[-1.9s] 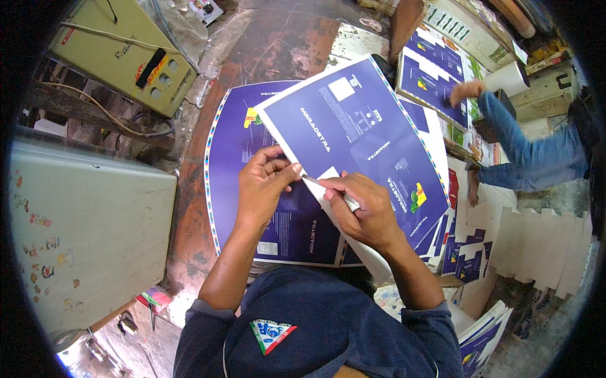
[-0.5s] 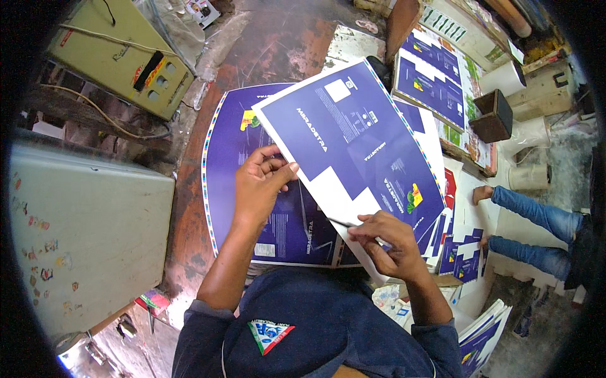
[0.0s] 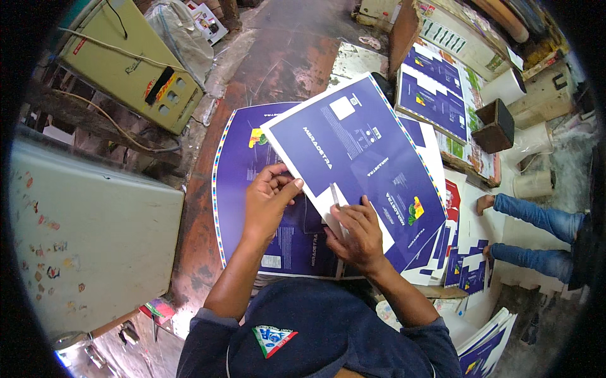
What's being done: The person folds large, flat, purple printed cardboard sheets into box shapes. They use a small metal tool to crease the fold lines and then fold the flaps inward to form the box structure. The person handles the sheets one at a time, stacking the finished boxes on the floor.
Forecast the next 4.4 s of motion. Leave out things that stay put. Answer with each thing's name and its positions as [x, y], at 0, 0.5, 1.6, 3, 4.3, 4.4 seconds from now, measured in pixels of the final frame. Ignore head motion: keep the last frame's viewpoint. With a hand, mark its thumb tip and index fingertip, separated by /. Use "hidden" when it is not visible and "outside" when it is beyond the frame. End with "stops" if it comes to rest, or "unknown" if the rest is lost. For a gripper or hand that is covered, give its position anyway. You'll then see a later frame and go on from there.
small thin metal blade tool: [337, 203] [338, 236] [286, 182] [328, 212] [330, 202] [329, 202]
left hand: [299, 179]/[291, 167] [270, 152]/[263, 143] [267, 167]/[261, 154] [268, 165]/[261, 151] [308, 217]/[305, 217] [283, 195]/[281, 198]
right hand: [332, 233]/[335, 209] [331, 238]/[331, 221] [302, 196]/[287, 179] [333, 235]/[326, 216] [325, 233]/[327, 209] [325, 232]/[327, 208]

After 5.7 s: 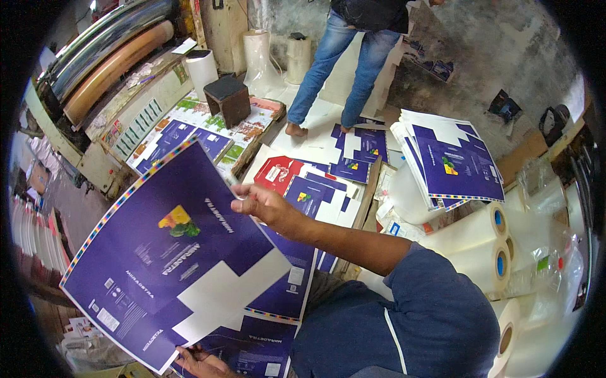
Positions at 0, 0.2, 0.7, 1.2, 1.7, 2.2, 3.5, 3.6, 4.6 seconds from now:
purple printed cardboard sheet: [170, 260] [178, 255] [488, 55] [451, 147] [444, 167] stops
purple printed cardboard sheet: [251, 348] [251, 348] [229, 323] [231, 331] [238, 326] [234, 312] [222, 323] [221, 325] [209, 343]
purple printed cardboard sheet: [292, 279] [292, 279] [292, 279] [223, 265] [236, 264] [234, 224] [231, 228] [232, 230] [233, 250]
left hand: [176, 349]/[171, 345] [175, 342]/[170, 336] [175, 326]/[166, 319] [168, 345]/[158, 343] [201, 370]/[197, 366] [204, 377]/[193, 374] [195, 371]/[188, 367] [194, 372]/[187, 368] [179, 372]/[170, 368]
right hand: [233, 206]/[234, 192] [239, 227]/[235, 215] [476, 99]/[470, 93] [481, 133]/[470, 123] [308, 152]/[305, 147] [274, 182]/[271, 181] [271, 187]/[271, 185] [271, 188]/[271, 186] [276, 203]/[279, 205]

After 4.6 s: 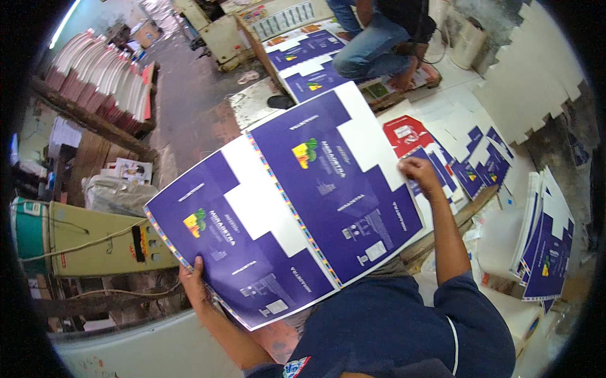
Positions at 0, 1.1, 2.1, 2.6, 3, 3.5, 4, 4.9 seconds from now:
purple printed cardboard sheet: [241, 241] [236, 238] [234, 237] [233, 236] [237, 239] [240, 241] [240, 245] [208, 236]
purple printed cardboard sheet: [336, 180] [351, 180] [351, 181] [349, 189] [344, 196] [346, 206] [343, 219] [343, 218]
small thin metal blade tool: hidden [276, 127] [271, 136] [294, 167] [312, 200] [328, 245] [334, 276] hidden
left hand: [199, 258]/[192, 249] [200, 256]/[193, 247] [198, 258]/[192, 251] [194, 256]/[188, 248] [191, 254]/[184, 245] [190, 248]/[185, 238] [190, 245]/[183, 232] [167, 258]/[161, 247]
right hand: [400, 162]/[400, 166] [278, 128]/[274, 122] [272, 137]/[266, 131] [287, 166]/[285, 163] [305, 199]/[301, 197] [319, 247]/[318, 246] [329, 276]/[325, 274] [408, 171]/[402, 162]

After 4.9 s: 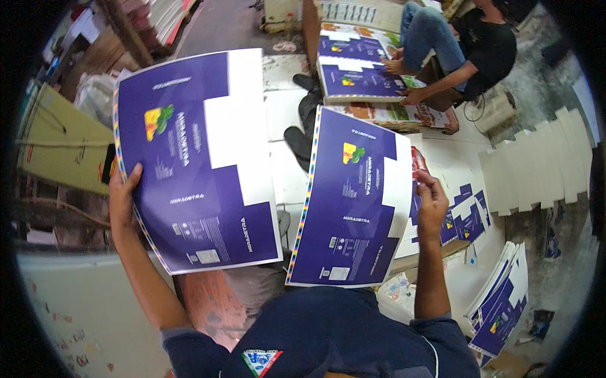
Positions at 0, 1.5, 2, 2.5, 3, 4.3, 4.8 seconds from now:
purple printed cardboard sheet: [194, 163] [246, 86] [238, 83] [271, 67] [285, 70] [222, 52] [214, 63]
purple printed cardboard sheet: [352, 198] [499, 300] [516, 284] [511, 305] stops
left hand: [139, 164]/[137, 152] [215, 90]/[211, 89] [200, 86]/[196, 81] [235, 72]/[234, 64] [199, 82]/[203, 68] [147, 91]/[154, 89] [160, 94]/[162, 89]
right hand: [418, 185]/[416, 176] [538, 299]/[540, 300] [550, 282]/[550, 283] [547, 260]/[551, 254] [312, 90]/[319, 45] [262, 52]/[258, 54] [298, 53]/[296, 46]

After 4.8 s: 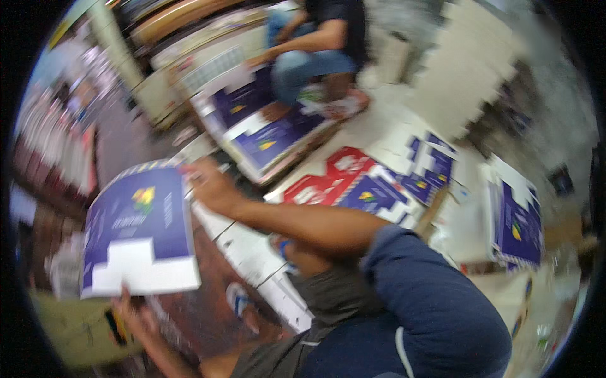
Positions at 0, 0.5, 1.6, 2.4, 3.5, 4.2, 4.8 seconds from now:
purple printed cardboard sheet: [140, 232] [128, 242] [181, 231] [161, 234] [141, 239] [172, 220] [183, 220]
small thin metal blade tool: hidden [171, 259] hidden hidden [181, 257] [168, 259] [170, 245]
left hand: [123, 280]/[121, 270] [142, 274]/[134, 267] [138, 274]/[138, 264] [119, 283]/[126, 279] [154, 280]/[138, 271] [153, 276]/[140, 264] [156, 275]/[142, 260]
right hand: [195, 176]/[190, 167] [185, 264]/[169, 264] [174, 247]/[162, 249] [182, 269]/[165, 259] [200, 273]/[184, 261] [181, 259]/[180, 254] [180, 244]/[180, 240]

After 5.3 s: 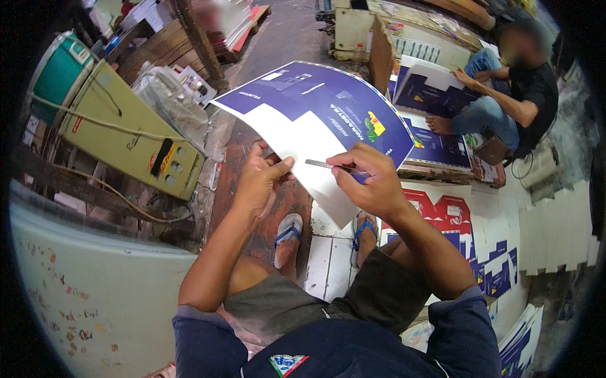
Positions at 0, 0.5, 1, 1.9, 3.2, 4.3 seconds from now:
purple printed cardboard sheet: [322, 123] [314, 119] [315, 120] [302, 126] [323, 114] [305, 114]
small thin metal blade tool: [327, 165] [320, 173] [318, 176] [335, 207] hidden hidden
left hand: [291, 158]/[275, 142] [296, 156]/[281, 140] [298, 156]/[283, 140] [277, 148]/[261, 134] [312, 162]/[271, 130] [223, 144]/[213, 129]
right hand: [339, 171]/[333, 163] [333, 180]/[325, 171] [330, 185]/[323, 175] [347, 214]/[341, 208] [377, 133]/[369, 129] [406, 140]/[397, 131]

